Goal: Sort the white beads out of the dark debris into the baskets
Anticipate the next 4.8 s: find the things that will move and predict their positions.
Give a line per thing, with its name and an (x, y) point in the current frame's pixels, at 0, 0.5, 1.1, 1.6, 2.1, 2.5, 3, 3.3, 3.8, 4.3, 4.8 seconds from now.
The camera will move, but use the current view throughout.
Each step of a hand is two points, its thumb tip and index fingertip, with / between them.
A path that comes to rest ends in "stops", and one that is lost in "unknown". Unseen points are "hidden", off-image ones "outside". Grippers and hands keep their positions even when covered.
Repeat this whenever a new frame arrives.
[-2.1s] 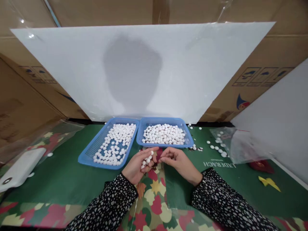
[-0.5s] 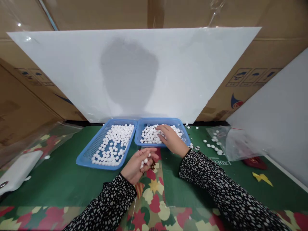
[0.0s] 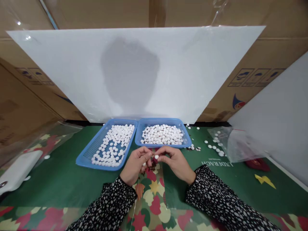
handful of white beads: (144, 164) (144, 161) (145, 161) (144, 161) (147, 162) (146, 162) (146, 164) (144, 158) (145, 159) (145, 160) (145, 163)
left hand: (153, 151)/(153, 153) (151, 149)/(148, 154) (151, 149)/(148, 155) (151, 149)/(150, 151) (153, 150)/(153, 156) (153, 151)/(153, 154) (155, 154)/(153, 156) (156, 155)/(153, 159) (155, 156)/(152, 160) (151, 151)/(150, 155) (155, 151)/(152, 156)
right hand: (157, 157)/(156, 156) (158, 158)/(157, 163) (158, 162)/(153, 160) (160, 157)/(158, 158) (160, 154)/(161, 157) (160, 154)/(159, 155) (158, 157)/(157, 159) (158, 158)/(157, 159) (157, 158)/(155, 157) (167, 159)/(163, 158) (160, 170)/(161, 170)

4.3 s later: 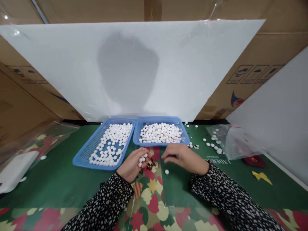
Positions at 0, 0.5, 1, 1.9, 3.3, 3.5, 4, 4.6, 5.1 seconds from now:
left hand: (149, 150)/(148, 154) (152, 151)/(150, 156) (146, 145)/(150, 151) (147, 148)/(148, 151) (155, 156)/(152, 158) (155, 156)/(152, 160) (148, 147)/(148, 153) (148, 148)/(147, 154) (148, 148)/(149, 149)
right hand: (165, 158)/(161, 157) (158, 170)/(159, 169) (186, 134)/(184, 133) (157, 165)/(158, 166) (155, 159)/(157, 160) (155, 159)/(155, 158) (163, 139)/(160, 139) (162, 163)/(162, 164) (143, 163)/(147, 163)

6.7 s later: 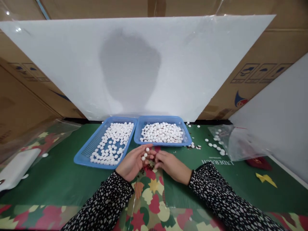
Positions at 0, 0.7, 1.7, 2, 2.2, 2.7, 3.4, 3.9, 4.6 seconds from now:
left hand: (146, 147)/(152, 145) (155, 154)/(154, 154) (156, 157)/(154, 158) (155, 155)/(153, 156) (154, 155)/(154, 156) (154, 155)/(153, 157) (144, 143)/(145, 153) (149, 149)/(147, 152) (155, 154)/(152, 155)
right hand: (155, 163)/(156, 166) (157, 157)/(156, 157) (156, 157)/(158, 158) (156, 158)/(157, 156) (156, 157)/(158, 156) (157, 156)/(158, 156) (159, 157)/(158, 157) (158, 162)/(156, 166) (156, 156)/(157, 158)

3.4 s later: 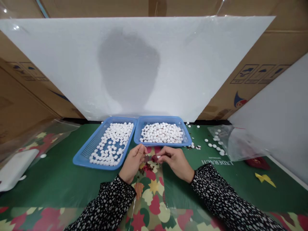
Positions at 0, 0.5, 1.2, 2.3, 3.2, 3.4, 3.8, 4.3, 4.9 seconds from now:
left hand: (145, 144)/(146, 154) (149, 149)/(148, 153) (156, 155)/(153, 156) (151, 151)/(147, 152) (155, 155)/(154, 154) (156, 155)/(154, 155) (155, 155)/(154, 156) (155, 156)/(153, 151) (155, 156)/(152, 151)
right hand: (159, 157)/(158, 158) (158, 163)/(156, 167) (156, 157)/(157, 159) (156, 159)/(154, 161) (157, 157)/(157, 159) (157, 157)/(157, 159) (157, 159)/(157, 160) (157, 159)/(149, 155) (159, 153)/(159, 154)

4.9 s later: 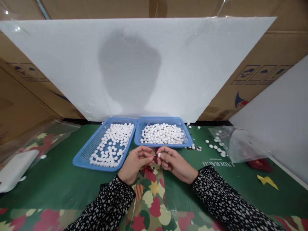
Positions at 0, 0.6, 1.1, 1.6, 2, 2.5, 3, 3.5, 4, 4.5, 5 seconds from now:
white bead: (159, 155) (161, 156) (162, 148) hidden hidden hidden hidden hidden hidden hidden hidden
handful of white beads: hidden hidden hidden hidden hidden (127, 132) (135, 143) (145, 155) (144, 157) (146, 157) (145, 158)
left hand: (156, 157)/(152, 152) (156, 156)/(152, 154) (156, 158)/(152, 155) (150, 155)/(143, 157) (135, 141)/(134, 142) (127, 138)/(129, 135) (141, 135)/(140, 137) (153, 145)/(152, 150) (154, 154)/(152, 155) (157, 156)/(155, 158) (157, 155)/(156, 158)
right hand: (160, 154)/(160, 155) (161, 152)/(161, 157) (161, 143)/(161, 147) (151, 160)/(146, 160) (162, 157)/(161, 162) (165, 152)/(166, 155) (164, 154)/(164, 155) (156, 167)/(154, 170) (161, 157)/(160, 159) (159, 159)/(159, 161) (158, 159)/(158, 161)

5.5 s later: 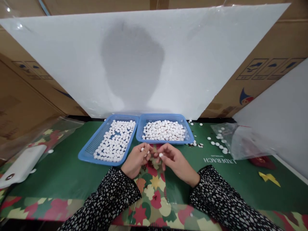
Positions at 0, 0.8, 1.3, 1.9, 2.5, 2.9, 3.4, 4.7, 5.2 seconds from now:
handful of white beads: (142, 150) (145, 151) (146, 152) (147, 154) (147, 154) (147, 155) (146, 154) (145, 153) (144, 152)
white bead: (161, 155) (168, 155) (173, 156) (172, 156) (171, 157) (170, 158) (169, 158) (172, 157) hidden
left hand: (153, 145)/(153, 152) (155, 151)/(155, 150) (157, 152)/(157, 153) (158, 152)/(159, 154) (158, 152)/(159, 156) (158, 153)/(159, 158) (157, 153)/(159, 156) (156, 149)/(157, 157) (156, 150)/(155, 157)
right hand: (160, 157)/(157, 156) (160, 158)/(161, 157) (161, 155)/(161, 156) (159, 155)/(160, 157) (159, 157)/(154, 153) (158, 160)/(152, 152) (158, 162)/(151, 152) (159, 157)/(158, 152) (161, 157)/(165, 161)

